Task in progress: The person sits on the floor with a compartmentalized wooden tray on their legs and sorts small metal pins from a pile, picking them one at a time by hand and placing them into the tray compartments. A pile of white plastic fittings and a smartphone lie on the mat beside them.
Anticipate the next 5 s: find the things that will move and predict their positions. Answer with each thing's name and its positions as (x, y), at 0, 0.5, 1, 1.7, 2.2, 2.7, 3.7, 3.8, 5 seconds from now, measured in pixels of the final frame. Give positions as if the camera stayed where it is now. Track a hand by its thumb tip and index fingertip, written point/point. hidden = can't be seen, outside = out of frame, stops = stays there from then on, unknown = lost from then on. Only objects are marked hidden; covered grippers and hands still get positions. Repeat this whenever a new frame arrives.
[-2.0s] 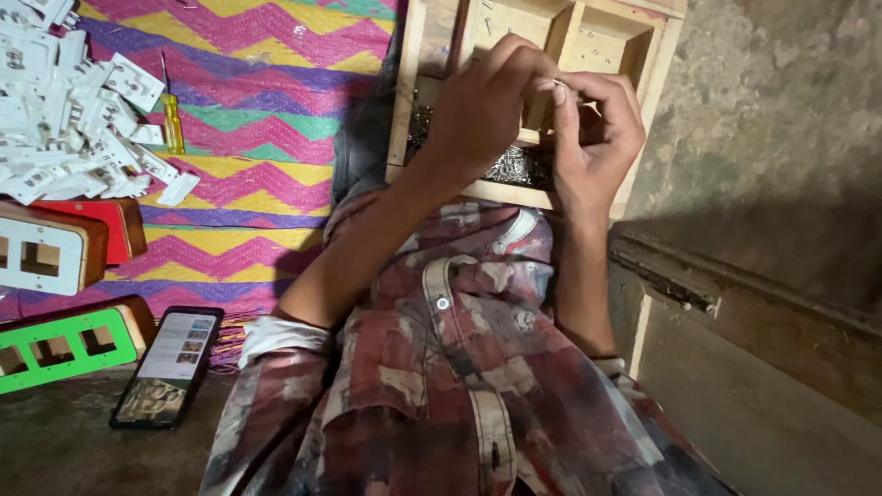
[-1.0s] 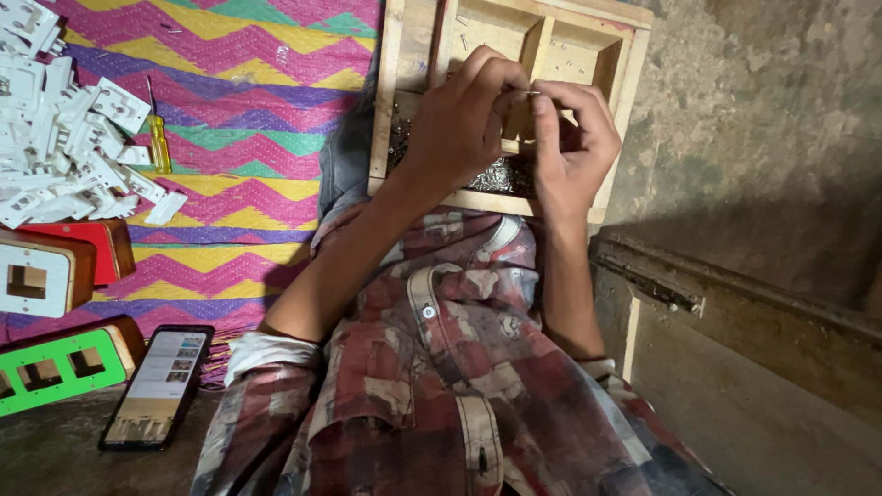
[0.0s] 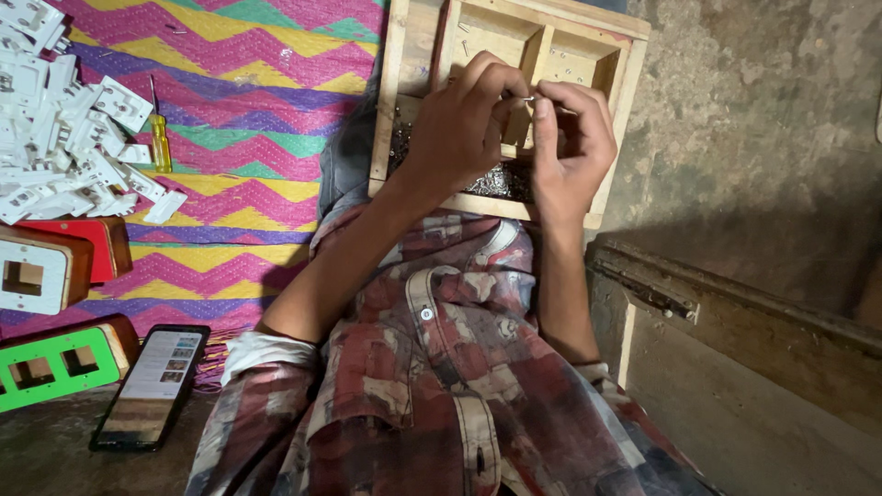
small metal pins: (531, 98) (529, 98) (528, 98) (526, 101) (528, 99) (524, 99) (504, 102) (503, 102) (513, 101)
left hand: (510, 100)/(515, 89) (510, 98)/(515, 87) (505, 99)/(513, 88) (511, 103)/(515, 90) (516, 99)/(516, 87) (511, 93)/(512, 85) (501, 91)/(491, 99) (501, 88)/(487, 103) (507, 98)/(499, 103)
right hand: (540, 100)/(543, 87) (539, 103)/(540, 92) (538, 102)/(539, 88) (529, 109)/(537, 110) (536, 104)/(540, 94) (537, 102)/(537, 90) (510, 108)/(515, 96) (509, 108)/(516, 97) (516, 108)/(527, 86)

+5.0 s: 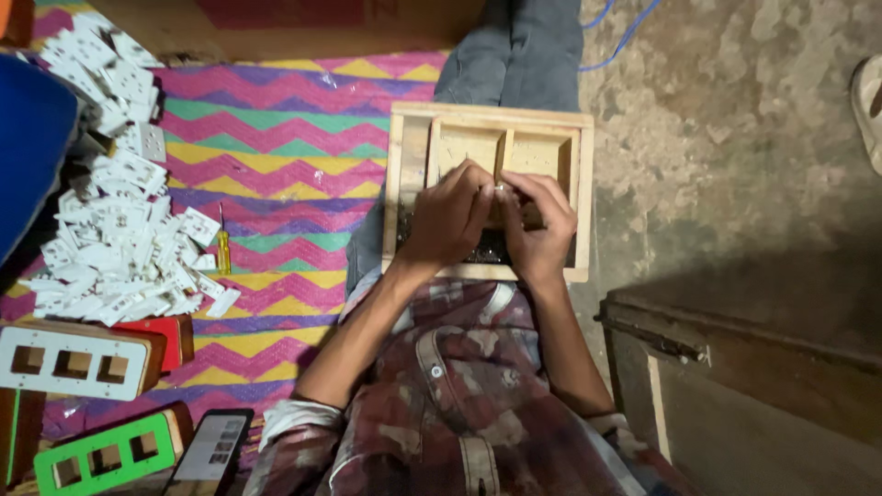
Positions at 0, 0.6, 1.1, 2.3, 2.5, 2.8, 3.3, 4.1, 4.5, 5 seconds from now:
left hand: (490, 184)/(485, 188) (492, 183)/(483, 200) (490, 182)/(483, 188) (472, 163)/(453, 195) (465, 162)/(455, 197) (449, 156)/(453, 194) (444, 155)/(451, 192) (450, 157)/(453, 193) (452, 158)/(453, 193) (476, 170)/(464, 194)
right hand: (502, 191)/(506, 173) (505, 193)/(509, 173) (506, 191)/(505, 180) (574, 186)/(578, 177) (555, 192)/(560, 183) (470, 271)/(476, 254) (454, 295)/(450, 255) (524, 255)/(518, 244) (515, 247)/(513, 238) (519, 238)/(521, 229)

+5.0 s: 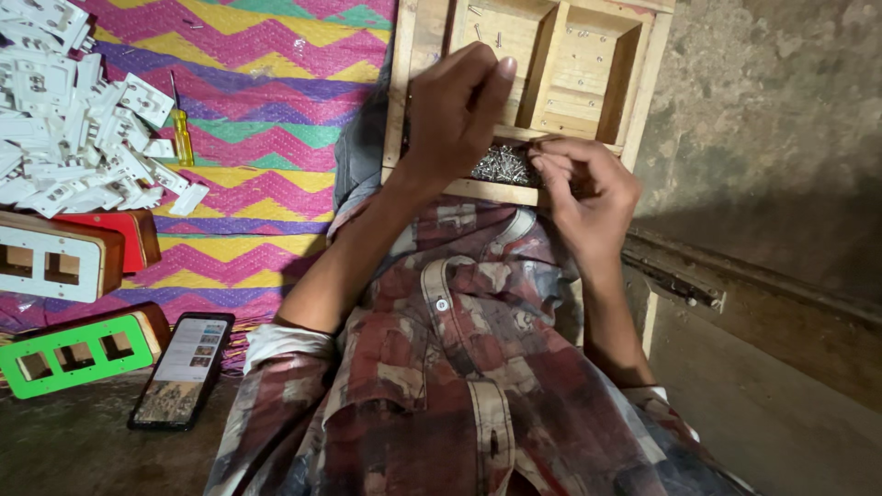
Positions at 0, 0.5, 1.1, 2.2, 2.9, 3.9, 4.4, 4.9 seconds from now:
small metal pins: (533, 150) (548, 83) (536, 81) (524, 92) (532, 87) (532, 92) (530, 90) (523, 83)
left hand: (508, 60)/(486, 91) (533, 86)/(535, 67) (530, 84)/(533, 71) (522, 80)/(502, 94) (518, 84)/(511, 83) (528, 90)/(512, 94) (526, 89)/(506, 94) (521, 80)/(506, 89)
right hand: (541, 153)/(546, 143) (559, 95)/(585, 84) (546, 87)/(573, 63) (524, 99)/(542, 84) (533, 100)/(551, 79) (535, 94)/(551, 79) (534, 97)/(551, 82) (528, 89)/(529, 74)

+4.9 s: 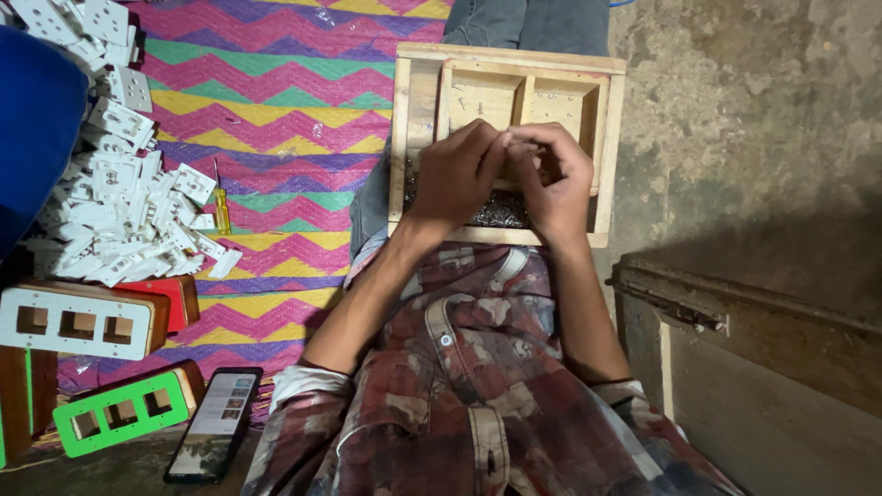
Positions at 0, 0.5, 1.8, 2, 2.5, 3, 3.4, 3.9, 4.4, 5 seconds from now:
small metal pins: hidden hidden hidden hidden hidden hidden hidden hidden (512, 212) (534, 131)
left hand: (506, 139)/(494, 147) (505, 138)/(492, 155) (493, 138)/(486, 147) (490, 139)/(479, 151) (489, 137)/(468, 163) (490, 136)/(468, 162) (476, 123)/(460, 155) (487, 120)/(466, 151) (487, 121)/(470, 151) (515, 147)/(521, 122)
right hand: (514, 145)/(514, 133) (511, 151)/(512, 142) (498, 150)/(509, 133) (496, 152)/(506, 137) (542, 139)/(558, 131) (570, 145)/(582, 136) (465, 253)/(475, 212) (507, 226)/(513, 218) (517, 213)/(521, 203) (542, 133)/(542, 130)

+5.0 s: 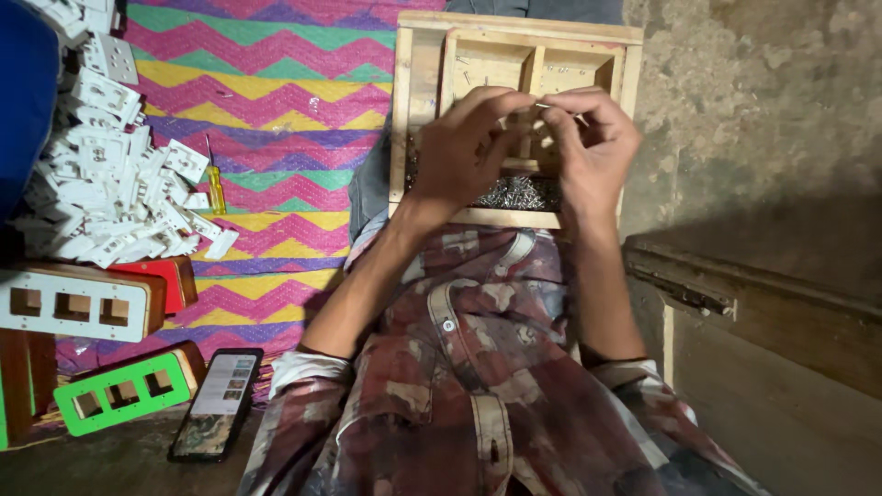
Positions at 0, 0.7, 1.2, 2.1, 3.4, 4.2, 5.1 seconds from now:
small metal pins: (542, 106) (520, 113) (517, 121) (504, 119) stops
left hand: (522, 124)/(529, 96) (510, 118)/(512, 103) (507, 131)/(512, 117) (497, 113)/(487, 134) (500, 117)/(488, 132) (500, 120)/(492, 125) (501, 113)/(493, 123)
right hand: (550, 109)/(550, 105) (525, 112)/(528, 117) (524, 116)/(527, 117) (511, 125)/(512, 112) (513, 130)/(517, 117) stops

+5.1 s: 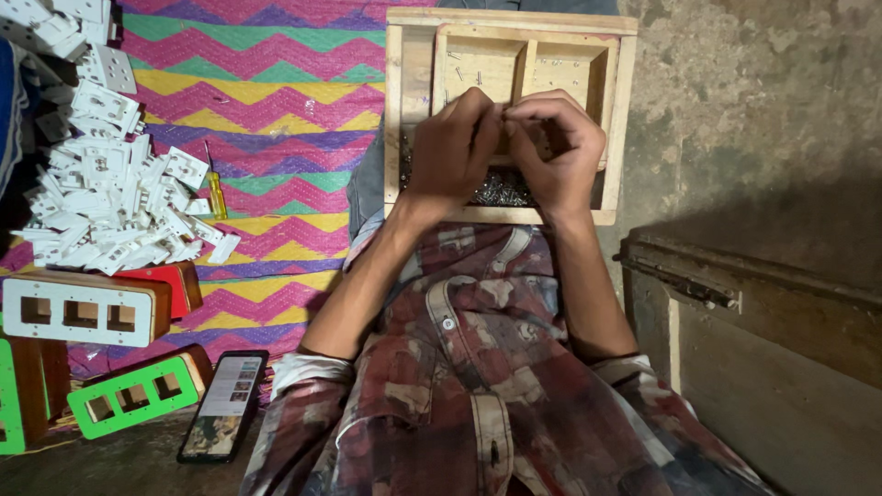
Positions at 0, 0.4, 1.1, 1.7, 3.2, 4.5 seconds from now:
left hand: (496, 109)/(488, 119) (504, 105)/(487, 120) (491, 93)/(481, 108) (477, 91)/(475, 103) (509, 113)/(514, 102) (506, 120)/(500, 114)
right hand: (512, 127)/(515, 116) (583, 101)/(591, 99) (595, 130)/(591, 124) (487, 223)/(518, 202) (532, 107)/(532, 107) (526, 109)/(524, 95)

